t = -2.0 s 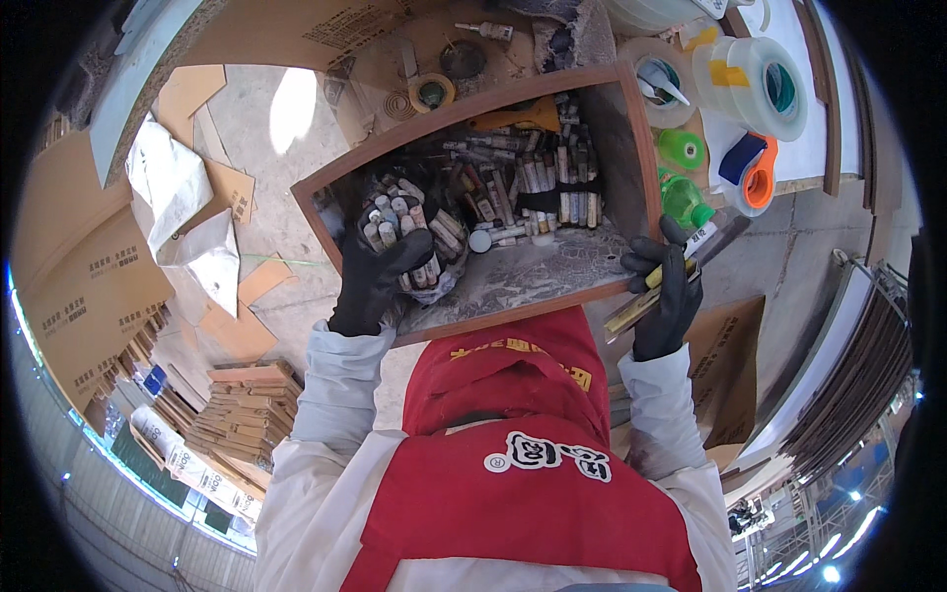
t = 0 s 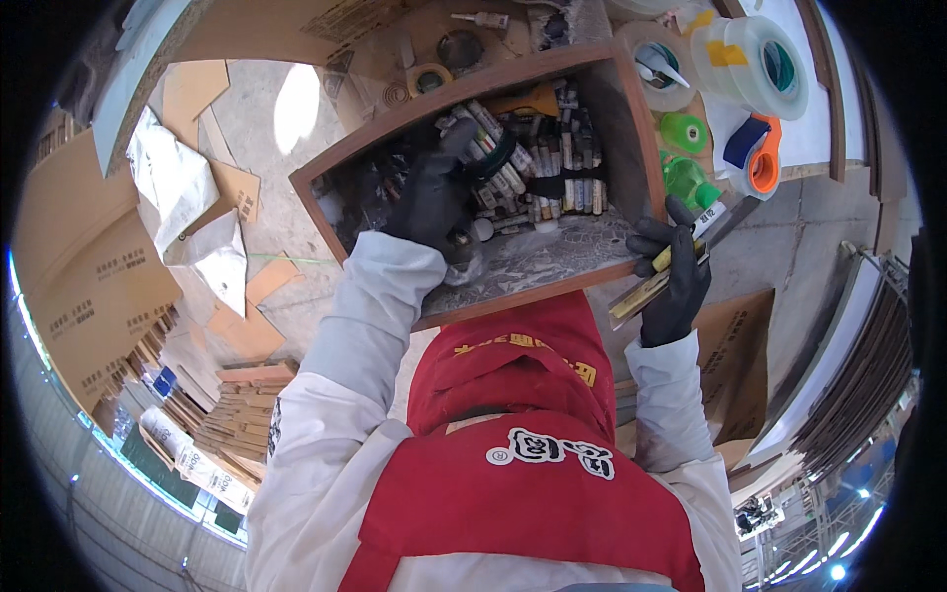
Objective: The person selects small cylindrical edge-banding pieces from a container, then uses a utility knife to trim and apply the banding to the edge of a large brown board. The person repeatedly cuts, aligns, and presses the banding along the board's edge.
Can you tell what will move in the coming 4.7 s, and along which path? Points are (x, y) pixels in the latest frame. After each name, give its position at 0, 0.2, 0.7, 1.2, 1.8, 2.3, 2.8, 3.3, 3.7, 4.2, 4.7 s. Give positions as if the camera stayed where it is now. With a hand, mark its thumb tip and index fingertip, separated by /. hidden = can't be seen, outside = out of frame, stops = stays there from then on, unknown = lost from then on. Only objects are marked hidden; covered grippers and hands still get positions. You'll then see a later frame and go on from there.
metal utility knife: (682, 265) (683, 266) (684, 266) (681, 264) (681, 263) (681, 262) (690, 312) (748, 441) (722, 485) (701, 404) (707, 325)
yellow and white wax stick: (694, 232) (695, 234) (694, 234) (692, 234) (692, 232) (692, 230) (701, 272) (791, 416) (756, 474) (745, 381) (734, 283)
bundle of wax sticks with black band: (490, 154) (472, 155) (495, 192) stops
crumpled clear plastic bag: (456, 260) (387, 209) (402, 199) (402, 199) (402, 199) (402, 199) (402, 199) (402, 199) (402, 199) (402, 199) (411, 193)
short wax stick with red label: hidden hidden hidden hidden (469, 217) (518, 226) (612, 280) (734, 448) (739, 483) (583, 280) hidden
left hand: (467, 152)/(467, 120) (456, 172)/(453, 145) (466, 186)/(463, 167) (476, 183)/(471, 168) (428, 216)/(461, 210) (478, 229)/(506, 220) (574, 302)/(570, 272) (710, 454)/(712, 430) (699, 504)/(739, 459) (564, 299)/(584, 263) (449, 185)/(437, 167)

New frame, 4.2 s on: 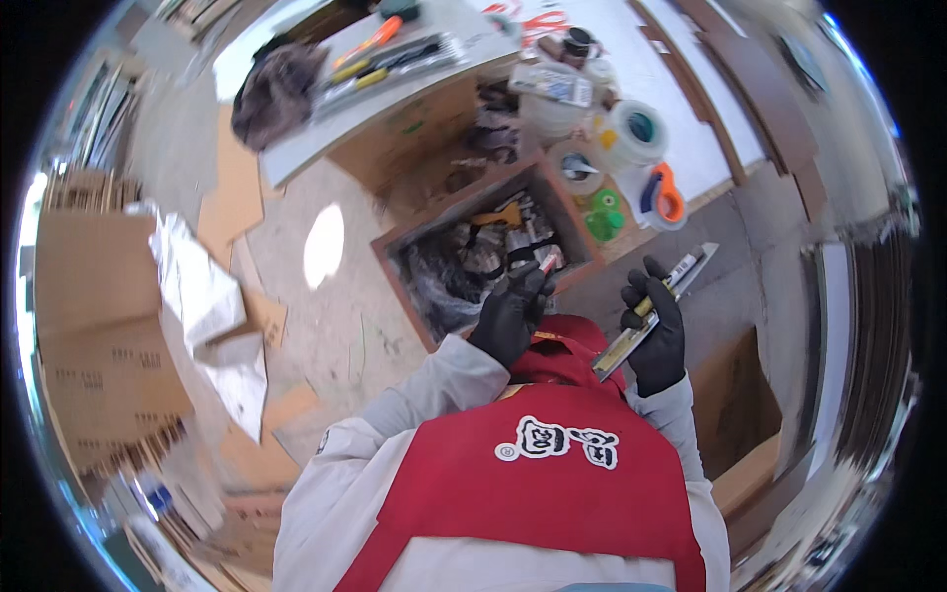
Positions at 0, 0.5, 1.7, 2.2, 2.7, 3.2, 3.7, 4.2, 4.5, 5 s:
metal utility knife: (653, 314) (639, 282) (660, 319) (603, 518) (570, 524) (564, 515) (574, 432) (599, 569) outside outside
yellow and white wax stick: (669, 281) (642, 249) (675, 290) (626, 510) (578, 517) (530, 310) (567, 400) (625, 560) outside outside
long pink wax stick: hidden hidden (602, 241) (620, 475) (578, 498) (483, 284) (553, 352) hidden hidden hidden
left hand: (539, 276)/(546, 261) (460, 278)/(451, 267) (592, 227)/(588, 193) (637, 457)/(654, 442) (587, 523)/(597, 505) (513, 288)/(519, 269) (576, 372)/(589, 359) (524, 456)/(507, 448) (512, 465)/(506, 452) (530, 553)/(536, 545)
right hand: (655, 286)/(648, 262) (631, 254)/(622, 241) (642, 297)/(635, 286) (602, 500)/(606, 486) (553, 516)/(563, 502) (583, 487)/(584, 469) (570, 420)/(569, 395) (617, 575)/(627, 552) outside outside

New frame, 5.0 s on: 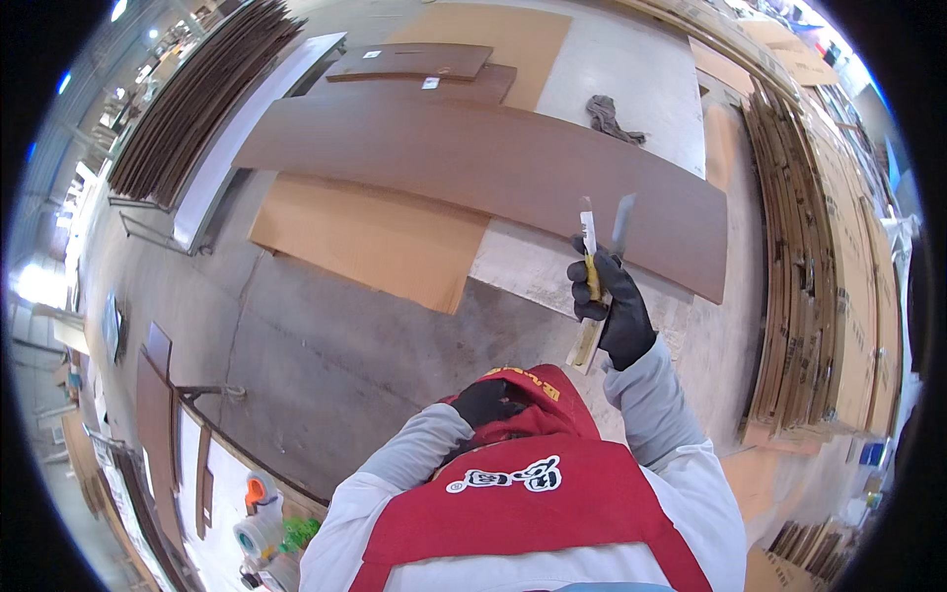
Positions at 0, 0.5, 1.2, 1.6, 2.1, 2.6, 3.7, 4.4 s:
metal utility knife: (602, 287) (573, 269) (571, 326) (624, 341) (727, 336) (773, 328) (765, 208) (754, 186)
yellow and white wax stick: (590, 249) (555, 252) (560, 296) (615, 317) (727, 324) (767, 320) (755, 222) (748, 208)
left hand: (523, 402)/(519, 387) (530, 250)/(536, 230) (566, 267)/(568, 274) (601, 258)/(606, 270) (723, 306)/(728, 306) (732, 282)/(735, 281) (748, 208)/(733, 203) (751, 206)/(740, 205)
right hand: (603, 254)/(572, 242) (560, 260)/(548, 251) (560, 307)/(556, 302) (621, 321)/(607, 318) (716, 340)/(706, 332) (771, 314)/(753, 319) (758, 198)/(749, 206) (752, 195)/(742, 189)

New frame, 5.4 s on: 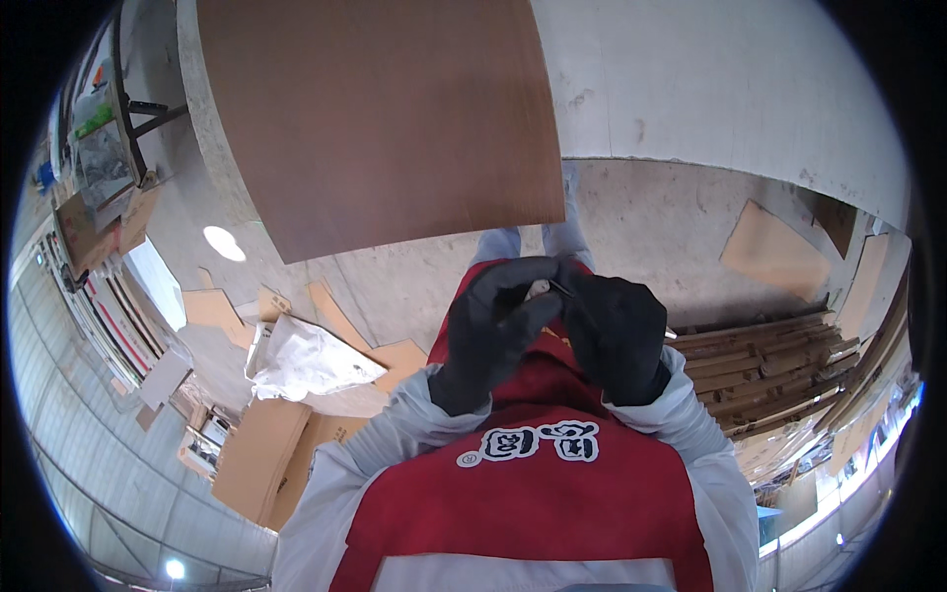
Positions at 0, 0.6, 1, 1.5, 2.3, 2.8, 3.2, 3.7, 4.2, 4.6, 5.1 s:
metal utility knife: (595, 306) (604, 282) (597, 278) (596, 276) (598, 279) (595, 279) (599, 281) (601, 282) (605, 284) (605, 285) (617, 275)
yellow and white wax stick: (536, 295) (527, 278) (534, 282) (535, 281) (538, 283) (538, 282) (538, 284) (538, 284) (541, 285) (541, 286) (570, 269)
left hand: (545, 301)/(543, 262) (546, 254)/(552, 232) (568, 244)/(568, 213) (568, 245)/(567, 216) (566, 241)/(562, 211) (569, 244)/(565, 218) (567, 245)/(567, 220) (570, 247)/(572, 217) (566, 243)/(567, 218) (568, 245)/(575, 222) (546, 261)/(550, 223)
right hand: (569, 304)/(566, 264) (597, 240)/(576, 235) (586, 236)/(570, 226) (584, 237)/(569, 227) (585, 244)/(575, 219) (585, 239)/(577, 219) (587, 241)/(571, 230) (586, 237)/(569, 233) (587, 231)/(573, 248) (588, 231)/(573, 250) (554, 310)/(560, 273)

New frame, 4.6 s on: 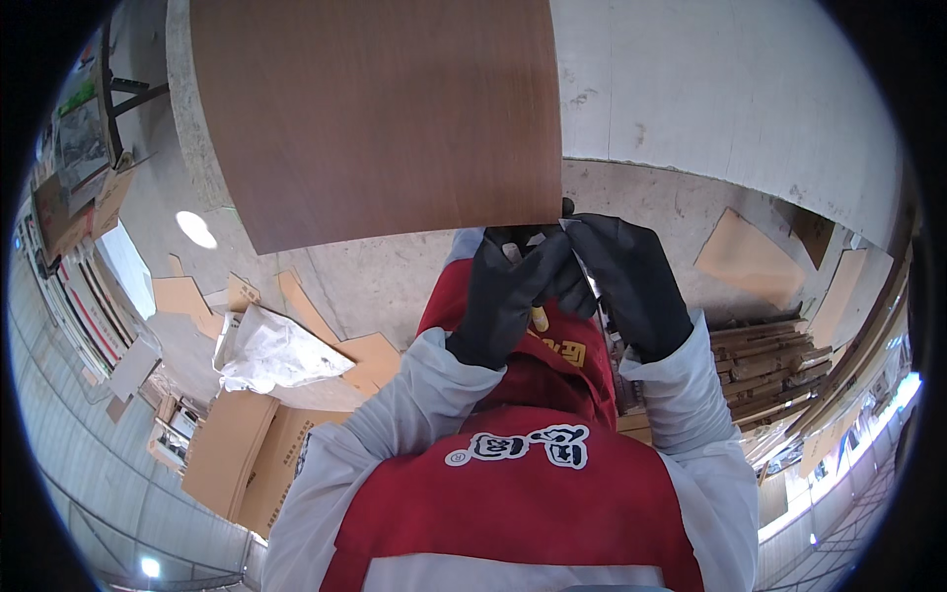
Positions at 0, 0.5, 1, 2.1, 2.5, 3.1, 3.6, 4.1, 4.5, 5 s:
metal utility knife: (595, 289) (605, 279) (613, 270) (614, 263) (610, 266) (593, 320) (589, 320) (591, 321) (605, 312) (604, 353)
yellow and white wax stick: (527, 286) (557, 270) (583, 255) (581, 239) (577, 245) (522, 280) (523, 277) (526, 279) (528, 280) (527, 307)
left hand: (557, 245)/(565, 222) (532, 260)/(537, 221) (550, 219)/(562, 210) (579, 234)/(565, 212) (573, 237)/(574, 216) (540, 246)/(543, 228) (561, 245)/(555, 229) (559, 244)/(557, 229) (562, 246)/(565, 226) (561, 285)/(568, 262)
right hand: (581, 232)/(562, 251) (537, 311)/(544, 273) (576, 267)/(581, 232) (587, 258)/(593, 221) (582, 264)/(592, 231) (596, 266)/(563, 281) (583, 262)/(559, 287) (586, 261)/(560, 286) (591, 251)/(565, 285) (585, 314)/(567, 334)

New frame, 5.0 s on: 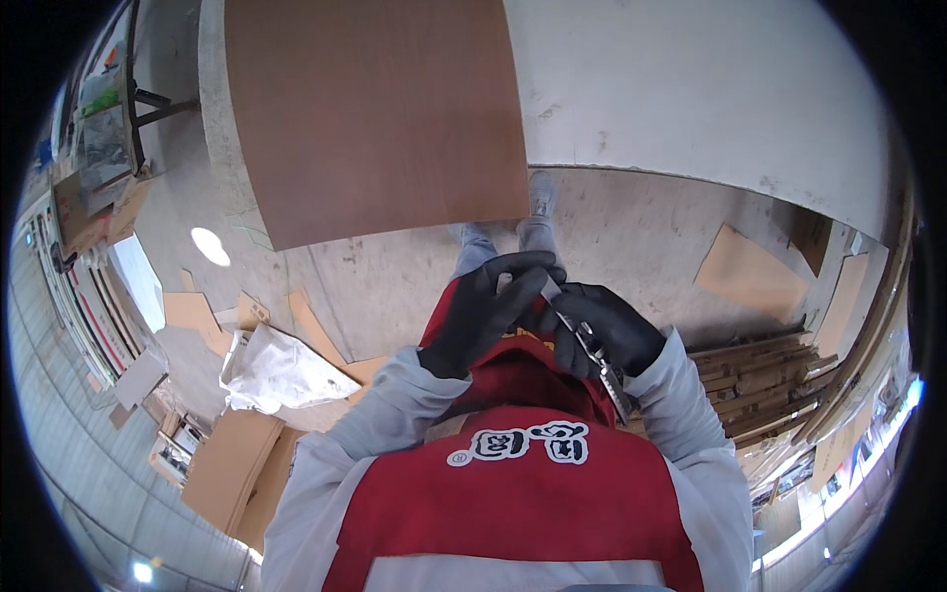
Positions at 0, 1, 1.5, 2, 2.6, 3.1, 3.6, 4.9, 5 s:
metal utility knife: (583, 340) (676, 255) (310, 257) (160, 161) (90, 126) (91, 123) (90, 123) hidden hidden
yellow and white wax stick: (509, 299) (733, 167) (241, 184) (134, 126) (83, 115) (91, 116) (91, 120) hidden hidden
left hand: (539, 277)/(547, 259) (370, 155)/(418, 132) (208, 268)/(218, 243) (168, 233)/(169, 220) (98, 208)/(100, 203) (104, 169)/(103, 169) (103, 171)/(103, 171) (106, 145)/(108, 147) (95, 150)/(98, 151)
right hand: (562, 302)/(548, 324) (729, 186)/(714, 163) (255, 187)/(254, 193) (134, 132)/(144, 130) (83, 121)/(90, 119) (90, 122)/(96, 121) (92, 132)/(95, 129) (95, 120)/(101, 116) (97, 117)/(103, 114)

